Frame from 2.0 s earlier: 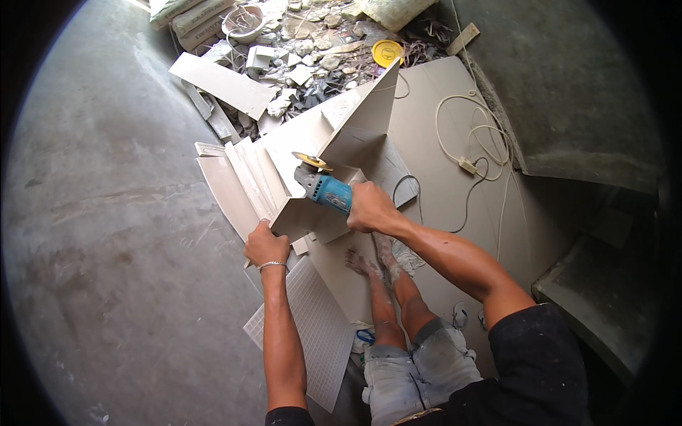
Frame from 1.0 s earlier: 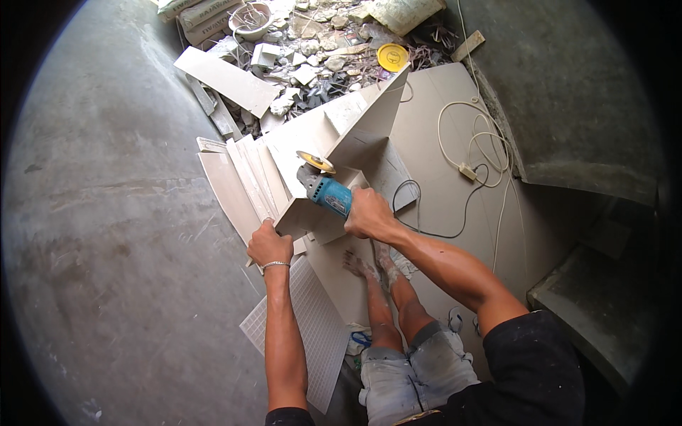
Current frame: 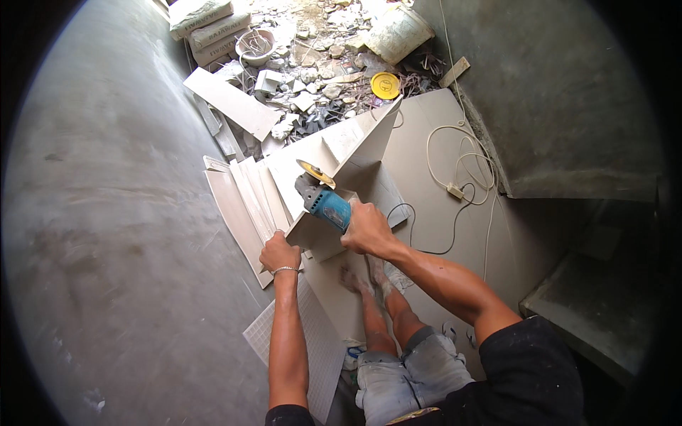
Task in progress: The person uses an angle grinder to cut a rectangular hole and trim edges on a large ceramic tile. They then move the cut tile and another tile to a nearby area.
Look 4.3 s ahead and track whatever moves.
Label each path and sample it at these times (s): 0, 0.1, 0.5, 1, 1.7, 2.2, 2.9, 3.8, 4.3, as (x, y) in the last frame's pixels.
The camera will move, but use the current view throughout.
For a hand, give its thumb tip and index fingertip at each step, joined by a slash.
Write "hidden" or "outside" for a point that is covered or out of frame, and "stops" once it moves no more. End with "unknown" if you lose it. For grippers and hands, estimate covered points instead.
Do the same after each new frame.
teal angle grinder with yellow disc: (330, 208) (332, 206) (439, 177) (533, 199) (480, 178) (458, 185) (440, 130) (419, 209) (369, 223)
large beige notched ceramic tile: (345, 183) (347, 183) (346, 205) (357, 207) (358, 220) (359, 223) (354, 231) (354, 220) (350, 195)
left hand: (288, 248)/(283, 240) (292, 248)/(286, 242) (305, 251)/(301, 246) (326, 277)/(324, 271) (334, 299)/(329, 292) (394, 275)/(382, 253) (467, 192)/(438, 184) (333, 297)/(333, 282) (299, 278)/(299, 262)
right hand: (351, 234)/(356, 217) (353, 233)/(359, 214) (442, 224)/(454, 201) (523, 239)/(534, 227) (484, 222)/(493, 201) (467, 233)/(466, 204) (428, 181)/(442, 132) (429, 250)/(424, 233) (380, 253)/(376, 237)

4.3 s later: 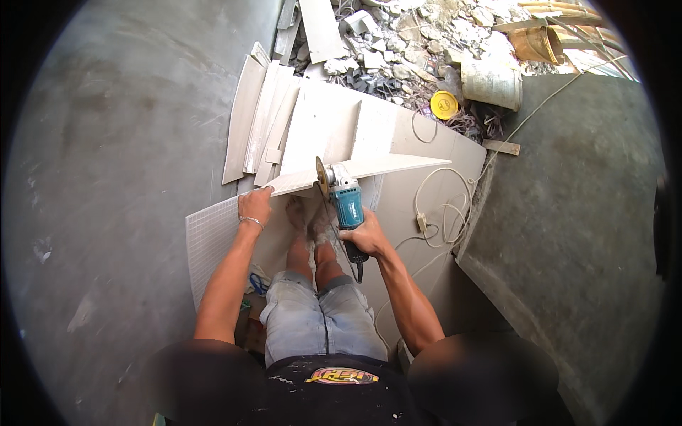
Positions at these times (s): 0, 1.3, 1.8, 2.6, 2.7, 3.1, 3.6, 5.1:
teal angle grinder with yellow disc: (348, 207) (340, 196) (338, 197) (338, 197) (338, 197) (337, 198) (339, 200) (469, 238)
large beige notched ceramic tile: (350, 170) (351, 165) (351, 164) (350, 164) (350, 164) (351, 164) (351, 165) (344, 188)
left hand: (263, 202)/(271, 189) (258, 194)/(267, 181) (258, 192)/(266, 180) (258, 191)/(265, 180) (258, 191)/(265, 180) (258, 191)/(265, 180) (258, 192)/(266, 180) (288, 235)/(292, 227)
right hand: (340, 234)/(345, 220) (332, 220)/(338, 211) (331, 221)/(336, 213) (331, 221)/(335, 213) (330, 221)/(335, 213) (330, 222)/(335, 214) (330, 223)/(335, 214) (437, 266)/(443, 238)

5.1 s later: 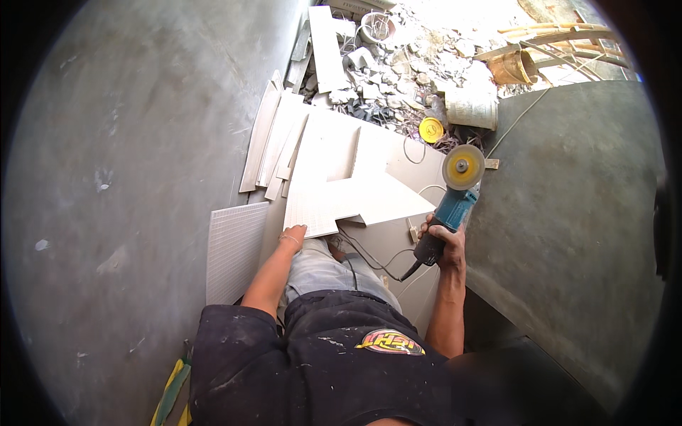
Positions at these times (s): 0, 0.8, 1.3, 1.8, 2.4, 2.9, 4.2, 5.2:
teal angle grinder with yellow disc: (453, 209) (428, 209) (406, 197) (408, 199) (419, 204) (466, 245) (352, 201) (367, 205)
large beige notched ceramic tile: (347, 199) (347, 200) (347, 200) (347, 200) (347, 200) (347, 200) (333, 137) (352, 174)
left hand: (300, 236)/(303, 230) (418, 269)/(414, 259) (409, 260)/(400, 247) (400, 261)/(394, 255) (412, 256)/(404, 243) (379, 259)/(380, 229) (274, 156)/(269, 153) (284, 187)/(273, 183)
right hand: (432, 230)/(434, 212) (413, 231)/(421, 214) (397, 223)/(426, 193) (397, 223)/(425, 197) (400, 227)/(422, 212) (449, 249)/(457, 249) (345, 199)/(350, 206) (375, 165)/(370, 177)

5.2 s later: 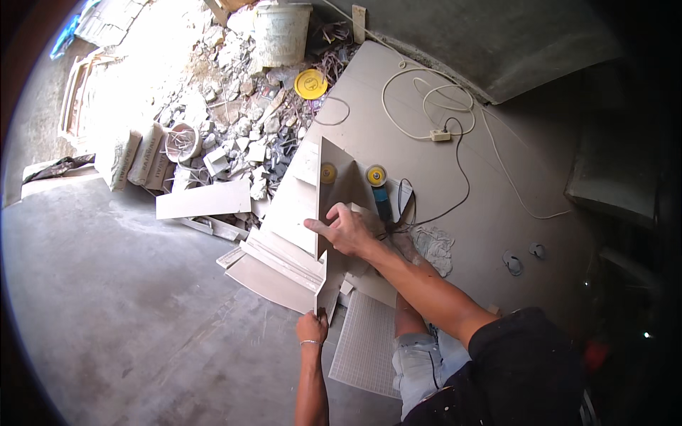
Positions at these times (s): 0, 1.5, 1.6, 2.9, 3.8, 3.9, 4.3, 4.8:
large beige notched ceramic tile: (335, 217) (559, 254) (566, 256) (609, 315) (608, 339) (608, 338) (612, 336) (617, 335)
left hand: (323, 310)/(316, 317) (527, 305)/(523, 301) (540, 295)/(538, 290) (624, 315)/(621, 314) (613, 346)/(615, 339) (610, 346)/(612, 341) (613, 343)/(615, 340) (620, 341)/(621, 339)
right hand: (312, 224)/(332, 222) (611, 293)/(603, 305) (617, 296)/(609, 307) (628, 337)/(623, 340) (622, 354)/(620, 356) (622, 355)/(620, 357) (624, 350)/(621, 351) (628, 347)/(625, 349)

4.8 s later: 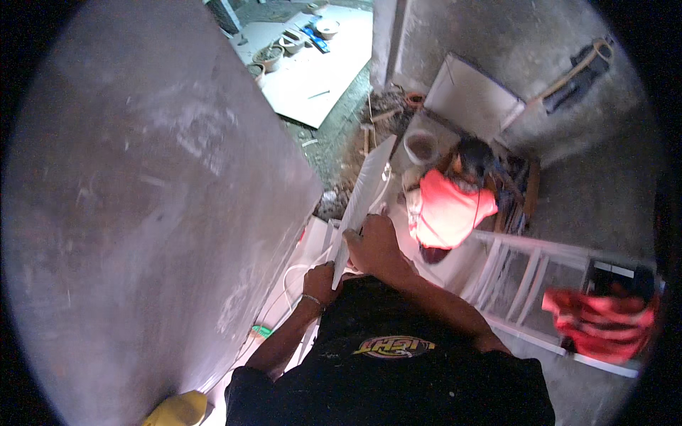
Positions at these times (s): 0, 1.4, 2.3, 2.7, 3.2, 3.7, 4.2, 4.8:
large beige notched ceramic tile: (355, 216) (339, 85) (336, 44) (347, 51) (353, 40) (363, 36) (372, 41) (379, 47)
left hand: (340, 279)/(331, 272) (352, 135)/(345, 132) (339, 80)/(336, 82) (347, 54)/(344, 59) (359, 42)/(354, 44) (370, 36)/(371, 39) (380, 39)/(380, 42) (386, 45)/(387, 49)
right hand: (344, 237)/(358, 241) (334, 66)/(344, 71) (330, 23)/(337, 25) (392, 1)/(397, 3) (424, 32)/(430, 33) (422, 38)/(429, 39) (431, 31)/(438, 31) (443, 18)/(450, 16)

